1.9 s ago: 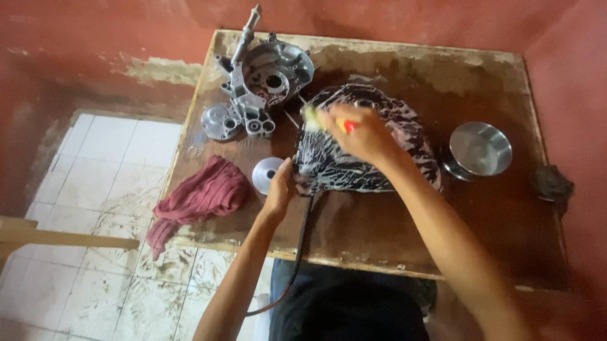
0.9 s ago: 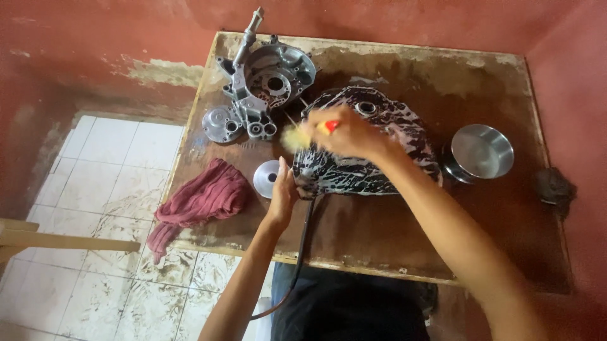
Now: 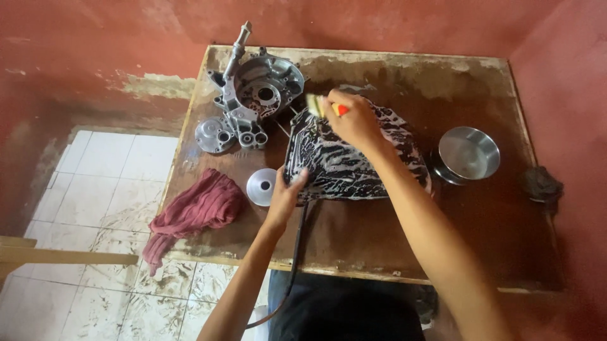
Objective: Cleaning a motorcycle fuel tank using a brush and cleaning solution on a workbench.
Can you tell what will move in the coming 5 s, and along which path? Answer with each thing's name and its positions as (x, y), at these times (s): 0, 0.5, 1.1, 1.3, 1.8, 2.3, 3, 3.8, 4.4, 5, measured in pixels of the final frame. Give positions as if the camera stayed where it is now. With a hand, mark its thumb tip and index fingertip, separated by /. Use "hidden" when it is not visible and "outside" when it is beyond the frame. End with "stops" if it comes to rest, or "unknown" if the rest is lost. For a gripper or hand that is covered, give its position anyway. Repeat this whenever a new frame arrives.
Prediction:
yellow paintbrush with red tip: (326, 107) (321, 113) (315, 103) (308, 104) (307, 104) (297, 120) (292, 149) (360, 167) (353, 191) (380, 194)
left hand: (304, 171)/(291, 164) (315, 167)/(290, 155) (319, 169)/(287, 158) (320, 170)/(289, 158) (319, 170)/(293, 158) (319, 170)/(298, 165) (319, 178)/(304, 170) (304, 176)/(300, 168) (318, 176)/(288, 161) (319, 184)/(290, 159)
right hand: (324, 103)/(328, 110) (320, 104)/(328, 114) (315, 81)/(318, 96) (304, 88)/(308, 101) (307, 91)/(307, 104) (291, 107)/(296, 118) (283, 135)/(293, 148) (364, 169)/(366, 176) (359, 199)/(357, 201) (388, 199)/(383, 204)

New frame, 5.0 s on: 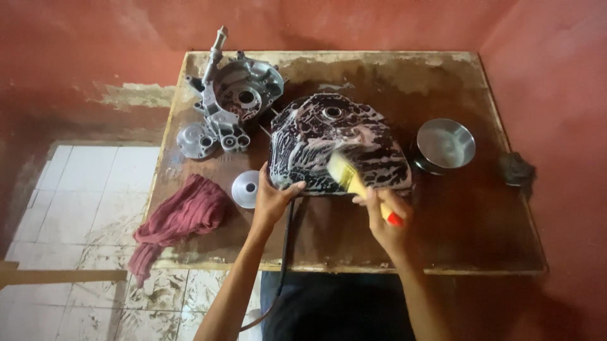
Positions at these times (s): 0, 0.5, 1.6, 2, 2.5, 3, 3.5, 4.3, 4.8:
yellow paintbrush with red tip: (361, 189) (412, 170) (402, 209) (429, 202) (421, 200) (371, 208) (392, 194) (347, 191) (376, 162)
right hand: (369, 192)/(366, 198) (415, 170)/(410, 176) (410, 217)/(406, 220) (436, 204)/(429, 208) (427, 204)/(421, 209) (376, 223)/(377, 219) (395, 204)/(390, 204) (351, 199)/(349, 201) (376, 170)/(373, 175)

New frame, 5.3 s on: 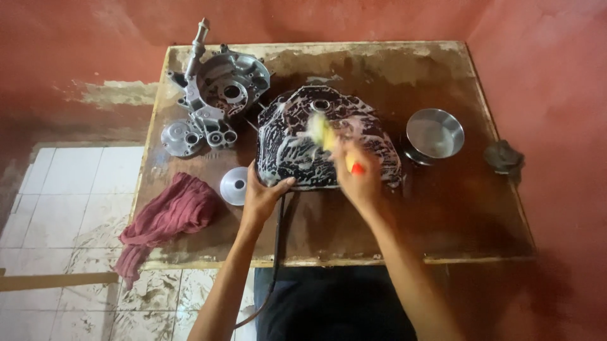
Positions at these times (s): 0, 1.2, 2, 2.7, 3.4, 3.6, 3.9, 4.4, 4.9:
yellow paintbrush with red tip: (334, 144) (327, 89) (353, 103) (378, 101) (343, 97) (320, 96) (301, 99) (280, 93) (284, 96)
right hand: (338, 146)/(337, 155) (323, 82)/(328, 92) (356, 97)/(360, 103) (379, 91)/(380, 102) (342, 90)/(348, 102) (322, 95)/(324, 99) (304, 94)/(307, 98) (271, 83)/(282, 94) (278, 86)/(287, 93)

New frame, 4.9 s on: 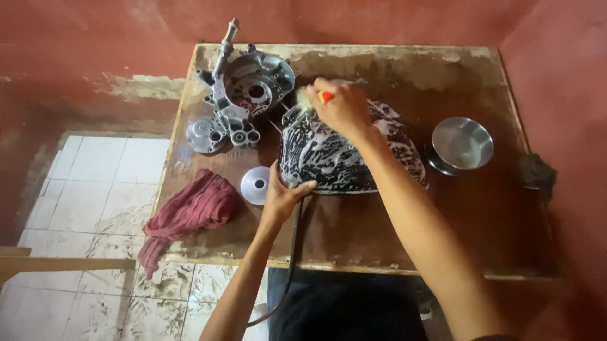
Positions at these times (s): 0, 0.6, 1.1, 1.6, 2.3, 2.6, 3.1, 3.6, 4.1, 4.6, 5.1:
black motorcycle fuel tank: (350, 147) (345, 144) (351, 141) (355, 141) (354, 141) (351, 143) (355, 142) (350, 143) (353, 142) (363, 154) (364, 162)
yellow paintbrush with red tip: (313, 98) (379, 136) (402, 156) (413, 129) (437, 170) (425, 185) (433, 214) (435, 219) (421, 206) (438, 220) (447, 219)
left hand: (314, 183)/(289, 157) (314, 184)/(277, 152) (334, 187)/(298, 128) (340, 183)/(309, 125) (337, 185)/(310, 125) (336, 185)/(310, 127) (320, 186)/(302, 148) (281, 192)/(289, 157) (283, 153)/(312, 155) (310, 183)/(311, 158) (296, 170)/(296, 143)
right hand: (308, 88)/(316, 95) (384, 130)/(379, 135) (413, 156)/(407, 167) (426, 119)/(418, 129) (451, 172)/(441, 176) (436, 188)/(427, 196) (452, 215)/(440, 216) (430, 177)/(426, 189) (422, 169)/(413, 171) (445, 178)/(434, 175) (459, 170)/(450, 178)

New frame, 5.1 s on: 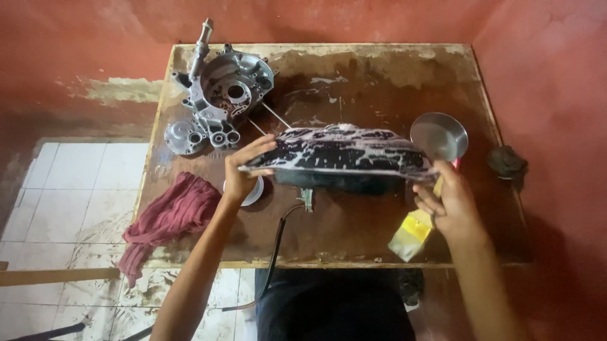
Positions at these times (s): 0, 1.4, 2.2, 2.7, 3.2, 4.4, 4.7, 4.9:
black motorcycle fuel tank: (341, 161) (335, 125) (332, 145) (332, 155) (331, 155) (328, 157) (333, 154) (336, 149)
yellow paintbrush with red tip: (424, 214) (420, 131) (411, 146) (405, 142) (398, 143) (393, 179) (355, 206) (357, 203)
left hand: (275, 171)/(274, 144) (253, 112)/(239, 109) (269, 119)/(260, 122) (276, 124)/(271, 121) (269, 131)/(269, 133) (284, 175)/(259, 178) (277, 167)/(286, 162) (286, 160)/(270, 167)
right hand: (434, 166)/(426, 174) (408, 114)/(411, 123) (393, 107)/(404, 121) (401, 140)/(403, 147) (396, 144)/(398, 147) (380, 162)/(384, 164) (329, 210)/(369, 173) (327, 202)/(367, 167)

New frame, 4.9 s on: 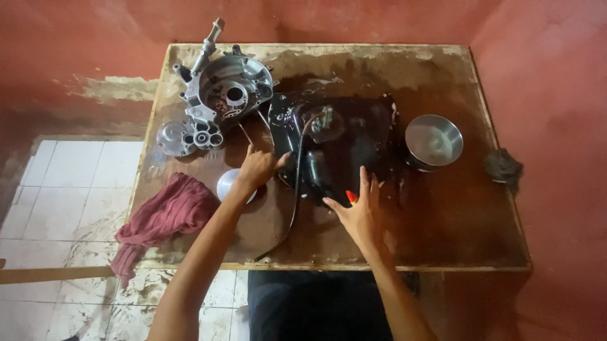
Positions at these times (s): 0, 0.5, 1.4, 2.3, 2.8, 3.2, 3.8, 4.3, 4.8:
yellow paintbrush with red tip: (354, 201) (378, 199) (454, 145) (391, 127) (362, 165) (377, 153) (375, 172) (360, 193) (393, 174)
left hand: (285, 158)/(268, 165) (293, 127)/(278, 112) (326, 141)/(308, 121) (321, 138)/(304, 120) (317, 139)/(306, 120) (316, 143)/(303, 124) (318, 144)/(308, 125) stops
right hand: (324, 200)/(364, 166) (354, 192)/(372, 171) (455, 134)/(463, 136) (393, 125)/(394, 124) (363, 166)/(364, 167) (380, 152)/(381, 155) (378, 171)/(378, 176) (363, 196)/(363, 199) (399, 177)/(395, 179)

